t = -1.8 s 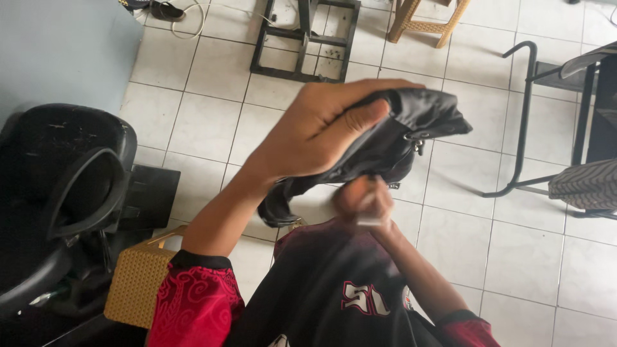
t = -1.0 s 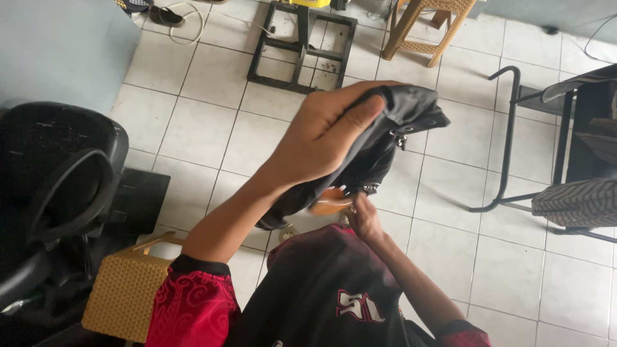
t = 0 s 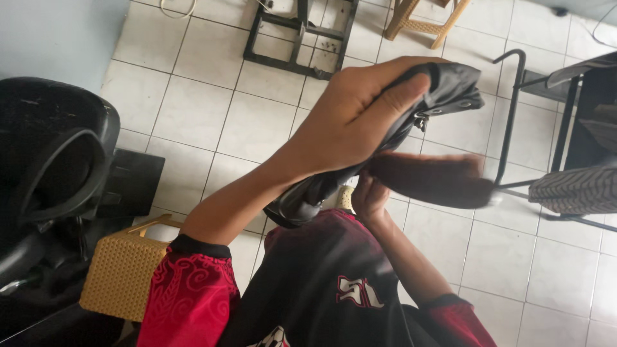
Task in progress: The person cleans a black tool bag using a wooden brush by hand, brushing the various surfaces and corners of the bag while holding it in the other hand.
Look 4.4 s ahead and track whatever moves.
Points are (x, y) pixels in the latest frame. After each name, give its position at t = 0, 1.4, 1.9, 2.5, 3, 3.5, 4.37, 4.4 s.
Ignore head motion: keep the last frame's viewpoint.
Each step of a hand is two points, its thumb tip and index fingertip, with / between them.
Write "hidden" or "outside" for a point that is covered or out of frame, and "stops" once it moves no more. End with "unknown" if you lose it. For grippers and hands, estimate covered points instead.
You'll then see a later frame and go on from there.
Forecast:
black tool bag: (395, 130) (405, 148) (475, 109) (398, 145) (401, 151) (367, 158) (361, 127) (363, 131)
wooden hand brush: (429, 178) hidden hidden (363, 200) (374, 193) (384, 186) (405, 141) (423, 139)
left hand: (426, 91)/(451, 76) (433, 110)/(453, 99) (470, 123)/(497, 99) (422, 98)/(438, 86) (430, 97)/(464, 84) (410, 81)/(423, 66) (359, 76)/(376, 75) (365, 82)/(381, 73)
right hand: (362, 173)/(367, 165) (340, 212)/(336, 199) (328, 186)/(332, 171) (344, 201)/(347, 186) (322, 199)/(320, 192) (348, 202)/(347, 190) (373, 175)/(362, 180) (378, 174)/(365, 178)

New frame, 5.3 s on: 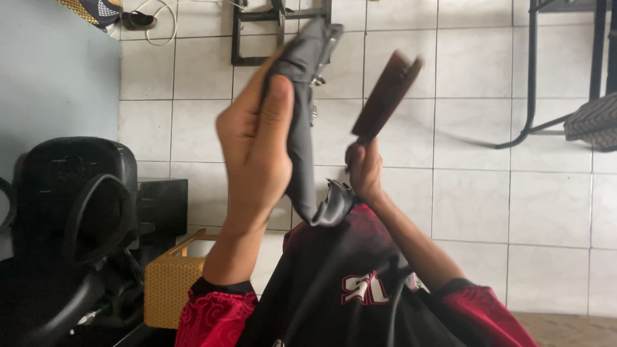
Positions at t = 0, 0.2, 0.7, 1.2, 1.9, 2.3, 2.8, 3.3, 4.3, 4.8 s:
black tool bag: (303, 130) (338, 135) (311, 132) (329, 141) (307, 160) (316, 159) (332, 159) (347, 161) (328, 123) (348, 131)
wooden hand brush: (384, 104) (353, 142) (362, 159) (356, 151) (345, 136) (337, 166) (416, 102) (386, 136) (350, 177) (360, 157)
left hand: (278, 89)/(294, 59) (323, 110)/(341, 74) (271, 92)/(281, 60) (299, 113)/(307, 78) (269, 126)/(276, 94) (291, 132)/(304, 99) (322, 117)/(319, 91) (344, 132)/(356, 119) (307, 78)/(331, 70) (323, 83)/(352, 105)
right hand: (359, 143)/(356, 142) (331, 153)/(332, 141) (351, 167)/(348, 171) (325, 166)/(323, 162) (343, 149)/(336, 145) (340, 174)/(346, 172) (386, 145)/(374, 156) (341, 176)/(344, 171) (349, 184)/(334, 187) (315, 178)/(315, 160)

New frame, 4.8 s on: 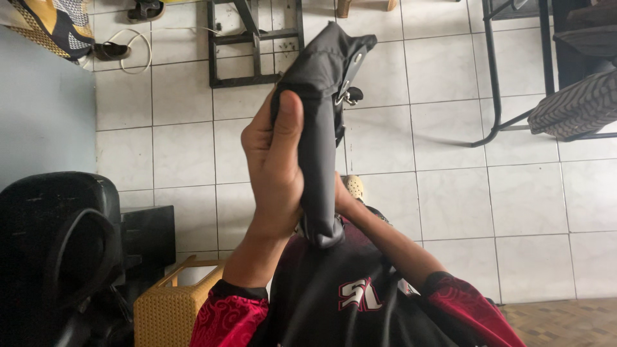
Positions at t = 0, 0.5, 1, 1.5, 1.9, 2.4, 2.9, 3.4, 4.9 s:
black tool bag: (320, 135) (248, 138) (257, 123) (237, 120) (215, 111) (243, 130) (264, 132) (308, 156) (315, 205)
wooden hand brush: (344, 162) (353, 138) (337, 146) (318, 157) (316, 134) (312, 104) (312, 195) (365, 159) (346, 158)
left hand: (291, 91)/(322, 110) (179, 88)/(224, 91) (189, 77)/(233, 86) (166, 77)/(212, 95) (127, 94)/(130, 50) (172, 58)/(214, 55) (212, 92)/(252, 91) (310, 108)/(333, 84) (297, 218)/(273, 211)
right hand: (300, 186)/(299, 168) (338, 163)/(329, 170) (298, 208)/(292, 196) (327, 188)/(314, 195) (305, 220)/(307, 228) (317, 144)/(313, 143) (321, 186)/(316, 181) (330, 173)/(328, 159) (334, 195)/(328, 201)

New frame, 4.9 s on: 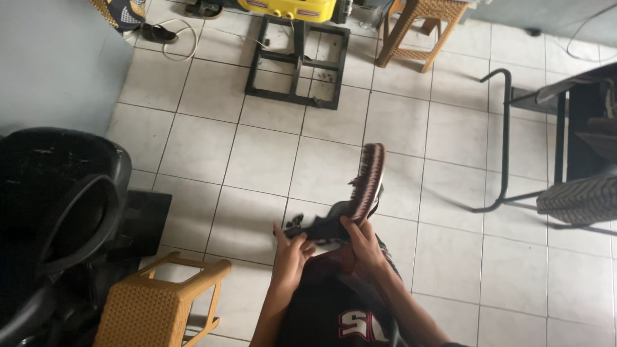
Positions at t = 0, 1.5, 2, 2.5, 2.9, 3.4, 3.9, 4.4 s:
black tool bag: (323, 227) (293, 93) (269, 179) (270, 121) (273, 164) (277, 151) (259, 123) (268, 185)
wooden hand brush: (366, 188) (422, 132) (309, 149) (305, 150) (311, 132) (295, 157) (360, 183) (296, 171)
left hand: (301, 235)/(276, 223) (233, 116)/(222, 79) (244, 163)/(249, 147) (242, 141)/(240, 123) (235, 151)/(242, 129) (241, 181)/(249, 168) (204, 128)/(196, 91) (241, 188)/(252, 181)
right hand: (347, 220)/(339, 225) (339, 109)/(339, 109) (311, 171)/(312, 177) (319, 161)/(319, 158) (314, 158)/(317, 162) (305, 173)/(310, 182) (316, 144)/(320, 139) (303, 192)/(309, 199)

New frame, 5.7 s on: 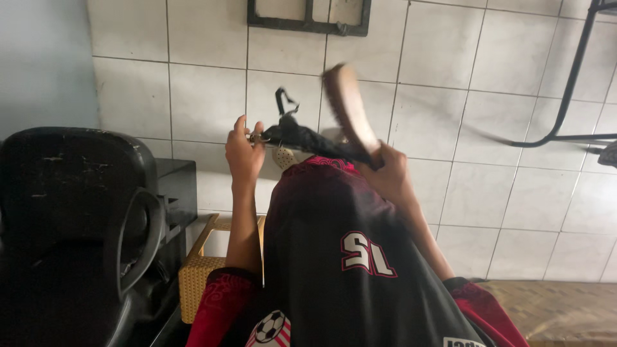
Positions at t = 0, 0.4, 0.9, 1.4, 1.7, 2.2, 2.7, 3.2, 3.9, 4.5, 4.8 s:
black tool bag: (308, 142) (360, 112) (394, 121) (348, 138) (354, 153) (350, 169) (344, 150) (363, 143) (369, 160) (392, 146) (410, 158)
wooden hand brush: (351, 116) (458, 81) (543, 103) (434, 115) (423, 119) (428, 121) (481, 100) (456, 92) (488, 132) (447, 109) (375, 123)
left hand: (254, 125)/(244, 116) (333, 117)/(316, 138) (359, 134)/(364, 138) (320, 139)/(321, 144) (337, 125)/(351, 132) (334, 140)/(336, 145) (339, 173)/(341, 161) (375, 169)/(363, 165) (354, 133)/(339, 126) (379, 173)/(385, 155) (370, 181)/(398, 177)
right hand: (355, 162)/(372, 160) (396, 139)/(396, 125) (455, 149)/(450, 139) (383, 163)/(396, 166) (345, 191)/(357, 154) (381, 169)/(378, 156) (442, 154)/(430, 145) (424, 136)/(433, 134) (411, 176)/(407, 169) (443, 159)/(446, 150) (398, 170)/(394, 148)

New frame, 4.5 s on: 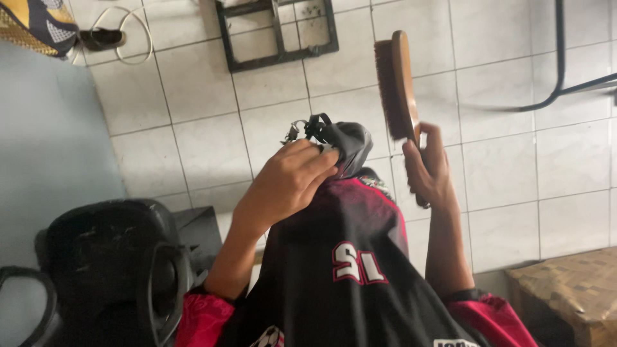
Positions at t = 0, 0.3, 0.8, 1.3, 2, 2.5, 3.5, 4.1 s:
black tool bag: (339, 147) (334, 156) (313, 161) (268, 158) (259, 166) (292, 183) (290, 234) (277, 254)
wooden hand brush: (399, 96) (341, 127) (362, 109) (356, 171) (341, 140) (374, 105) (305, 138) (336, 134)
left hand: (336, 174)/(335, 157) (308, 184)/(323, 175) (295, 190)/(310, 183) (244, 171)/(251, 175) (233, 187)/(229, 194) (267, 189)/(266, 187) (254, 210)/(251, 216) (224, 219)/(218, 218)
right hand: (409, 144)/(413, 134) (374, 164)/(368, 145) (389, 146)/(379, 145) (366, 170)/(369, 172) (359, 156)/(364, 163) (380, 170)/(367, 164) (342, 184)/(337, 186) (365, 182)/(359, 192)

